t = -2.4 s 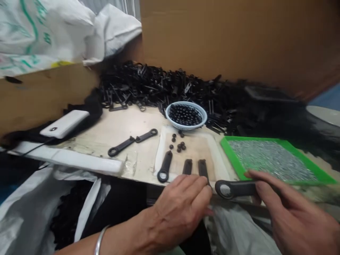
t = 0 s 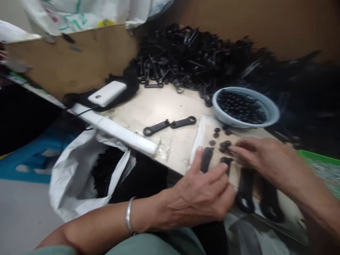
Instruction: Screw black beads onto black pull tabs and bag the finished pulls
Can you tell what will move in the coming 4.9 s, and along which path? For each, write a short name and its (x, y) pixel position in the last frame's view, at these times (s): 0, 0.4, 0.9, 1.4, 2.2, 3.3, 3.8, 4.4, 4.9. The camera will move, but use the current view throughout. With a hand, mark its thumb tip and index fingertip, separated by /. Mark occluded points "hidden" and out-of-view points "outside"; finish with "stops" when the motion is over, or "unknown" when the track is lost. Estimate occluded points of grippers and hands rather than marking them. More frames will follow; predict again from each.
black bead: (230, 150) (221, 150) (285, 172) (279, 172) (279, 174) hidden hidden hidden hidden
black bead: hidden hidden (227, 140) (227, 140) (227, 140) (226, 141) (252, 151) (255, 170) (254, 170)
left hand: (226, 196)/(224, 188) (222, 202)/(224, 191) (268, 229)/(272, 222) (269, 212)/(276, 206) (272, 214)/(275, 206) (246, 203)/(257, 194) (244, 204)/(254, 200) stops
right hand: (228, 147)/(232, 149) (226, 151)/(225, 150) (294, 175)/(284, 167) (288, 176)/(279, 168) (286, 176)/(274, 173) (235, 147)/(229, 146) (257, 155)/(248, 148) (260, 174)/(254, 167) (258, 173)/(254, 175)

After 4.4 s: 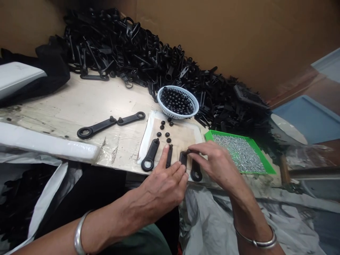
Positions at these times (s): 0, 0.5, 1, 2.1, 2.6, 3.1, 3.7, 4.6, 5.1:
black bead: (169, 140) (169, 140) (169, 140) (169, 140) (169, 139) (180, 142) (191, 141) (175, 145) (175, 146)
left hand: (183, 180)/(187, 176) (182, 180)/(188, 175) (182, 179)/(188, 174) (180, 181)/(185, 175) (166, 174)/(171, 169) (165, 172)/(172, 169) (166, 172)/(172, 170) (167, 175)/(172, 169) (166, 175)/(172, 169)
right hand: (191, 154)/(188, 150) (190, 153)/(188, 156) (189, 155)/(191, 158) (187, 146)/(184, 143) (173, 141)/(167, 140) (181, 145)/(179, 140) (193, 141)/(186, 138) (179, 148)/(174, 139) (177, 148)/(174, 144)

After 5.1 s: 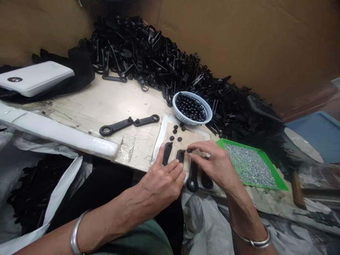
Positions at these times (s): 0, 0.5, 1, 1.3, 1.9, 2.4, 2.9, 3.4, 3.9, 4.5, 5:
black bead: (189, 151) (185, 151) (185, 150) (172, 154) (170, 156) (191, 153) (190, 152) (182, 149) stops
right hand: (191, 153)/(189, 149) (187, 152)/(182, 150) (186, 153)/(183, 152) (188, 151)/(183, 146) (173, 155)/(170, 158) (193, 157)/(191, 146) (192, 153)/(188, 150) (186, 151)/(181, 152) (185, 153)/(186, 156) (184, 157)/(182, 143) (184, 151)/(182, 154)

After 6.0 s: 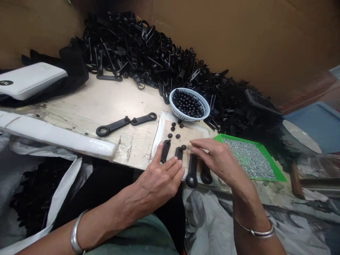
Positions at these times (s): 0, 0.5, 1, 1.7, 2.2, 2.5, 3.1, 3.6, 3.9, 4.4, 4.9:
black bead: (178, 136) (178, 136) (178, 136) (183, 136) (185, 141) (178, 144) (171, 146) (171, 146) (170, 146) (172, 144) (172, 144)
left hand: (178, 175)/(185, 170) (179, 182)/(188, 174) (177, 183)/(187, 174) (161, 167)/(169, 161) (162, 175)/(171, 168) (162, 173)/(170, 167) (161, 172)/(170, 167) (162, 172)/(169, 168) (163, 173)/(170, 167) (166, 174)/(170, 167) (180, 186)/(185, 177)
right hand: (193, 148)/(189, 144) (188, 153)/(183, 150) (188, 153)/(183, 149) (183, 139)/(179, 135) (185, 144)/(184, 139) (179, 146)/(176, 141) (173, 148)/(175, 148) (172, 150)/(175, 147) (171, 149)/(169, 148) (193, 146)/(190, 129) (256, 168)/(249, 164)

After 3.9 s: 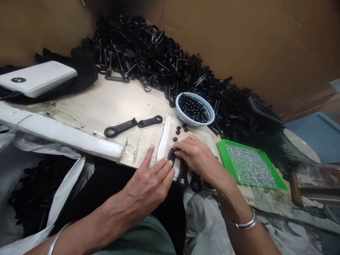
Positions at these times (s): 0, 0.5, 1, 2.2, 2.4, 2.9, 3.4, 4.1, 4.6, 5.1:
bunch of small silver screws: hidden hidden hidden hidden hidden hidden hidden (245, 168) (247, 181) (209, 183)
left hand: (170, 176)/(177, 171) (173, 178)/(176, 171) (187, 190)/(192, 181) (213, 191)/(219, 185) (211, 193)/(216, 186) (216, 191)/(220, 186) (212, 193)/(221, 187) (228, 203)/(230, 203) (223, 175)/(230, 179) (209, 167)/(219, 170)
right hand: (178, 152)/(176, 151) (201, 151)/(199, 134) (262, 175)/(255, 171) (217, 158)/(212, 157) (216, 158)/(211, 158) (232, 161)/(227, 147) (243, 171)/(235, 166) (246, 169)/(240, 170) (251, 182)/(245, 181) (231, 183)/(223, 182)

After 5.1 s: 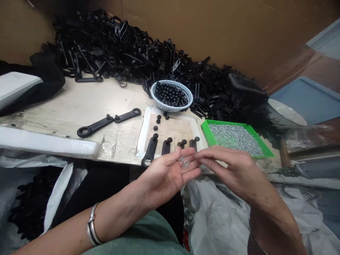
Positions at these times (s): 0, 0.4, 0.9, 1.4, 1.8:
small silver screw: hidden (184, 162) (206, 138) (199, 138) (203, 136)
left hand: (182, 147)/(193, 149) (183, 147)/(195, 147) (180, 149)/(190, 152) (178, 148)/(189, 151) (174, 144)/(189, 151)
right hand: (201, 157)/(194, 158) (190, 160)/(184, 162) (209, 138)/(207, 139) (201, 138)/(199, 139) (208, 141)/(201, 138)

